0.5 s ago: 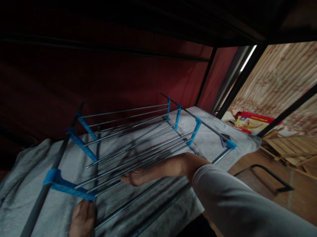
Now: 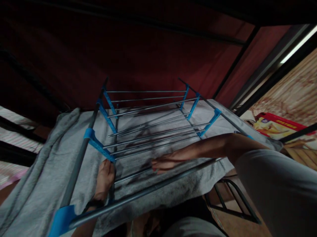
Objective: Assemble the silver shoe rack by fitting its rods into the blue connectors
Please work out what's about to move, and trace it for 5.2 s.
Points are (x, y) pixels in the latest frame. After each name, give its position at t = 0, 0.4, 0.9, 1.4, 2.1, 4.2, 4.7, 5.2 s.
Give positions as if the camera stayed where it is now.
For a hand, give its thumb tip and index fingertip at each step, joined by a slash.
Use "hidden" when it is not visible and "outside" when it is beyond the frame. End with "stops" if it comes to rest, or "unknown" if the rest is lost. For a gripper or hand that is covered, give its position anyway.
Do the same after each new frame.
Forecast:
silver shoe rack with blue connectors: (151, 138) (156, 136) (163, 143) (167, 150) (173, 140) (173, 132) (174, 123) (177, 125)
loose silver metal rod: (165, 159) (167, 156) (170, 151) (175, 31) (182, 123) hidden (234, 156) (234, 156)
left hand: (113, 164)/(115, 165) (114, 164)/(113, 162) (114, 166)/(116, 161) (106, 162)/(107, 161) (88, 129)/(95, 133) (173, 154)/(175, 154) (189, 144)/(194, 142) (195, 138)/(198, 137)

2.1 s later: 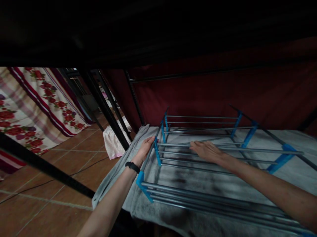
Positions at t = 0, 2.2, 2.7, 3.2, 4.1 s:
silver shoe rack with blue connectors: (208, 158) (212, 154) (215, 147) (218, 149) (210, 149)
loose silver metal rod: (223, 148) hidden outside stops
left hand: (157, 136)/(158, 140) (209, 174)/(212, 177) (238, 180)/(248, 181) (251, 176)/(259, 178) (248, 175)/(257, 175)
right hand: (192, 148)/(194, 149) (282, 180)/(276, 178) (266, 181)/(259, 176) (264, 180)/(257, 175) (260, 184)/(250, 173)

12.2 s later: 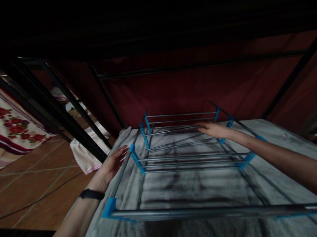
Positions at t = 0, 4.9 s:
left hand: (125, 150)/(126, 147) (143, 143)/(143, 141)
right hand: (198, 130)/(194, 126) (163, 145)/(161, 146)

